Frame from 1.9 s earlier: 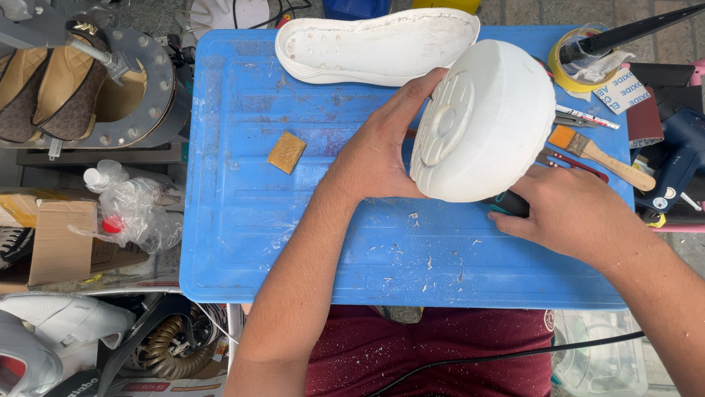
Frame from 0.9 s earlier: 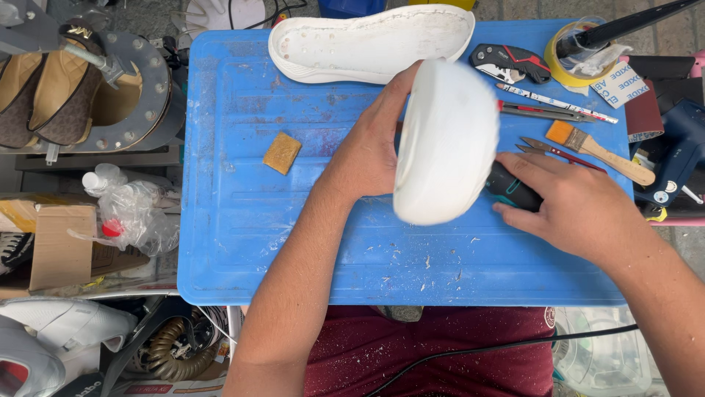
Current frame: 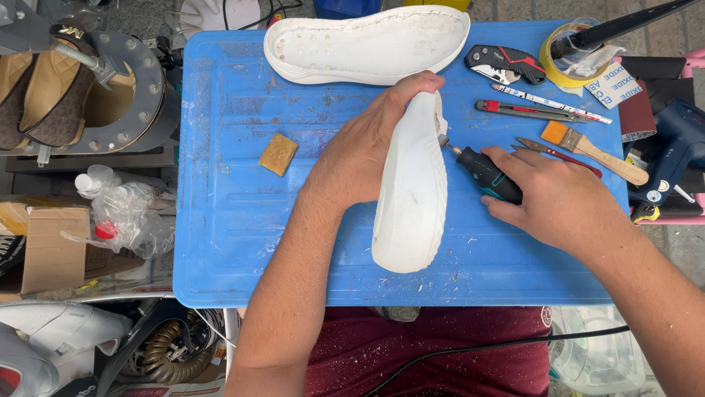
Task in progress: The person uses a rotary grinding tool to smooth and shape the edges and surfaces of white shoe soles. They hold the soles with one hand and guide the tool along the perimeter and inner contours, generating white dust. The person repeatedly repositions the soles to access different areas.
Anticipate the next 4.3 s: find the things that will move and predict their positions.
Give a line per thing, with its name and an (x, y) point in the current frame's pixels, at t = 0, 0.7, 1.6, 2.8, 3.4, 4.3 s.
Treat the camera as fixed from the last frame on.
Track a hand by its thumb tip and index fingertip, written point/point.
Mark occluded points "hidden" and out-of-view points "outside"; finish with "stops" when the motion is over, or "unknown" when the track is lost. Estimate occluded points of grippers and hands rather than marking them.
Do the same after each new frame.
white shoe sole: (412, 182) (404, 160) (392, 147) (399, 170) stops
left hand: (439, 166)/(432, 77) (437, 206)/(437, 83) (434, 210)/(421, 67) (433, 184)/(432, 77) (435, 186)/(433, 73) (436, 164)/(432, 71)
right hand: (488, 206)/(489, 150) (486, 210)/(485, 157) (487, 203)/(486, 149) (491, 204)/(488, 149) (481, 212)/(475, 158) (487, 209)/(484, 156)

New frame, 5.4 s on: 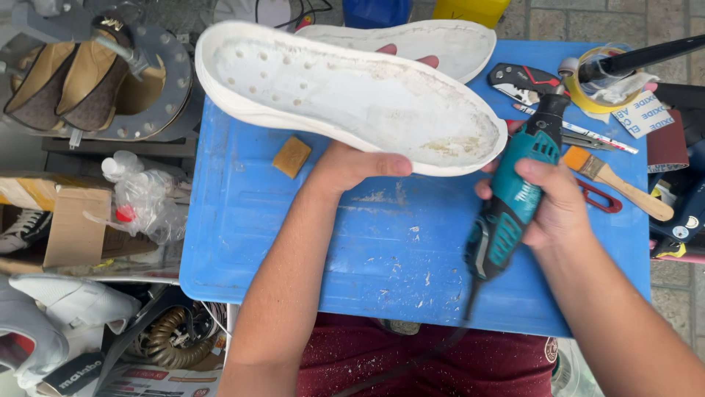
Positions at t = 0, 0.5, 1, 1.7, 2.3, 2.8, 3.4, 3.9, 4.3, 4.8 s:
white shoe sole: (352, 105) (367, 172) (351, 172) (441, 81) (482, 90) (484, 90) (486, 88) (486, 89) (491, 90) (482, 86)
teal and black rotary tool: (518, 187) (519, 183) (516, 188) (551, 206) (503, 198) (503, 201) (500, 207) (498, 199) (497, 203) (498, 205)
left hand: (417, 173)/(394, 48) (450, 228)/(431, 83) (446, 225)/(424, 83) (435, 210)/(433, 102) (439, 219)/(432, 85) (436, 222)/(434, 82) (439, 217)/(433, 80) stops
right hand: (524, 164)/(512, 129) (510, 170)/(520, 126) (508, 167)/(517, 131) (533, 236)/(523, 173) (504, 219)/(476, 161) (503, 224)/(478, 165) (500, 227)/(467, 168) (500, 221)/(469, 160) (498, 223)/(464, 164) (498, 225)/(463, 168)

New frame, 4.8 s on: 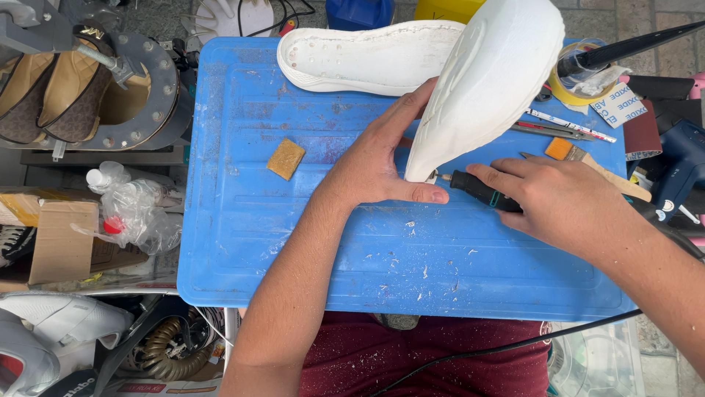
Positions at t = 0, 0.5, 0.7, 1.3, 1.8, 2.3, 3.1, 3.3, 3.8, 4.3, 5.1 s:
white shoe sole: (487, 83) (490, 83) (491, 82) (411, 160) (419, 176) (417, 175) (410, 175) (404, 175) (419, 207) stops
teal and black rotary tool: (502, 200) (505, 198) (502, 209) (521, 190) (514, 195) (521, 188) (514, 203) (530, 194) (536, 192) (531, 202) (527, 208)
left hand: (448, 209)/(437, 79) (450, 209)/(438, 76) (449, 209)/(438, 78) (443, 221)/(449, 95) (448, 195)/(447, 86) (448, 223)/(450, 92) (443, 226)/(451, 97) (450, 221)/(445, 95) (449, 203)/(472, 122) stops
right hand: (503, 218)/(467, 164) (504, 218)/(476, 163) (503, 231)/(471, 174) (523, 212)/(504, 153) (518, 214)/(493, 156) (524, 208)/(501, 150) (510, 223)/(492, 168) (519, 214)/(508, 157) (534, 213)/(522, 156) (528, 220)/(513, 162) (522, 225)/(506, 168)

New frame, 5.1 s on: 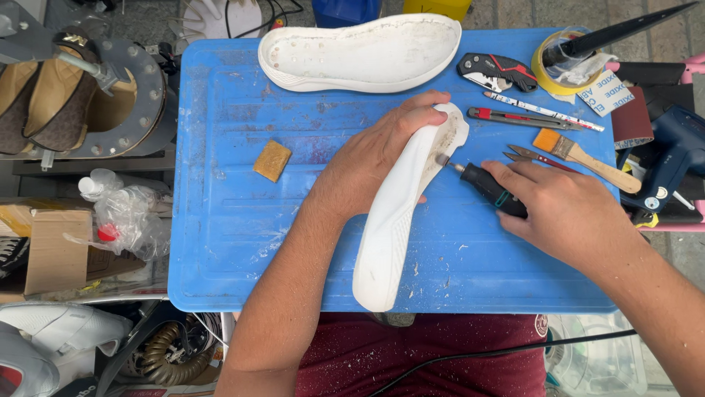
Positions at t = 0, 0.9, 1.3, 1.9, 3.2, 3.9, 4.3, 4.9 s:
white shoe sole: (401, 205) (386, 195) (356, 187) (337, 204) stops
teal and black rotary tool: (509, 202) (496, 189) (506, 194) (477, 204) (463, 174) (453, 190) (446, 205) (449, 195)
left hand: (429, 203)/(443, 117) (384, 148)/(392, 132) (348, 155)/(373, 88) (359, 149)/(366, 107) (372, 144)/(392, 104) (375, 146)/(393, 105) (376, 142)/(395, 102) (369, 145)/(389, 103)
right hand: (504, 220)/(487, 162) (503, 161)/(478, 140) (509, 182)/(499, 141) (483, 192)/(465, 148) (456, 191)/(450, 139) (445, 208)/(428, 153) (437, 219)/(421, 166) (440, 213)/(428, 159)

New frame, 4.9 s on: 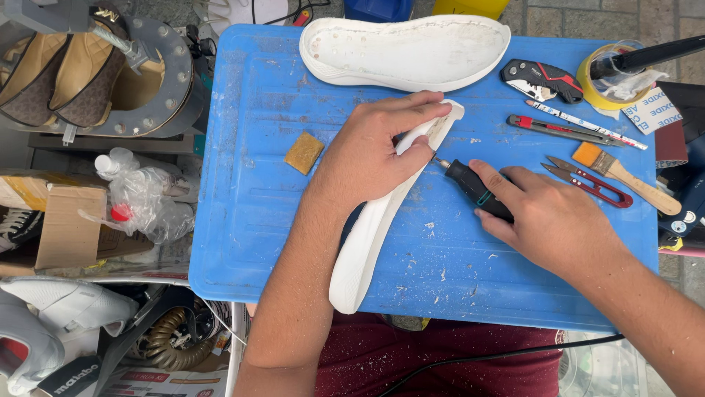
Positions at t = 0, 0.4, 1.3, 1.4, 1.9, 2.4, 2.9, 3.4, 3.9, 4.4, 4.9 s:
teal and black rotary tool: (492, 203) (485, 214) (496, 206) (500, 197) (481, 218) (465, 248) (476, 233) (466, 251) (464, 252) (459, 265) (459, 265)
left hand: (423, 146)/(447, 106) (425, 145)/(449, 104) (428, 140)/(449, 99) (428, 142)/(449, 102) (422, 139)/(445, 100) (419, 143)/(440, 99) (410, 144)/(433, 97) (394, 141)/(425, 91) (388, 139)/(418, 92) stops
right hand: (481, 220)/(474, 165) (471, 232)/(461, 176) (482, 222)/(477, 165) (486, 214)/(482, 157) (471, 234)/(460, 177) (451, 262)/(441, 205) (463, 249)/(452, 189) (455, 268)/(441, 209) (451, 267)/(438, 205) (447, 281)/(429, 221) (448, 281)/(432, 220)

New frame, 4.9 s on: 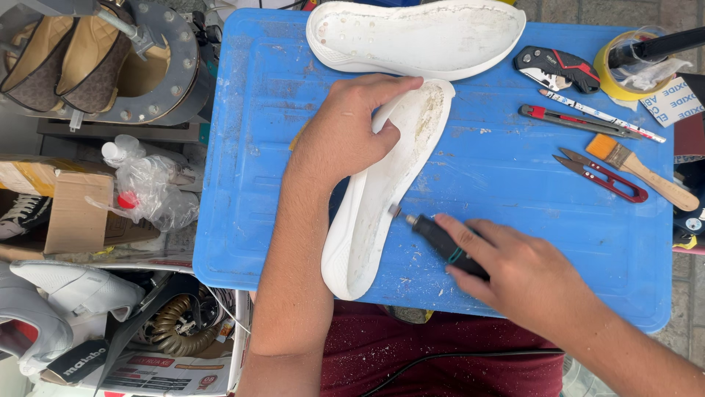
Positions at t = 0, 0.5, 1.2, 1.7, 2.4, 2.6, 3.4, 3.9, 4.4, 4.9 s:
white shoe sole: (382, 189) (384, 190) (432, 197) (455, 193) (435, 199) (440, 191) (404, 173) (396, 176) stops
teal and black rotary tool: (464, 259) (458, 291) (565, 175) (569, 180) (559, 193) (535, 193) (527, 211) (498, 188) (486, 205) (490, 194)
left hand: (391, 129)/(421, 78) (391, 129)/(422, 82) (447, 118)/(437, 116) (401, 226)/(390, 208) (414, 172)/(366, 122) (430, 146)/(409, 110) (407, 125)/(425, 67) (420, 134)/(425, 72) (414, 129)/(422, 73) (415, 130)/(421, 72)
right hand: (453, 276)/(437, 213) (453, 313)/(422, 250) (573, 164)/(562, 113) (569, 163)/(555, 124) (552, 184)/(533, 143) (531, 184)/(508, 147) (526, 197)/(509, 151) (473, 208)/(468, 145) (467, 224)/(457, 164) (471, 214)/(463, 154)

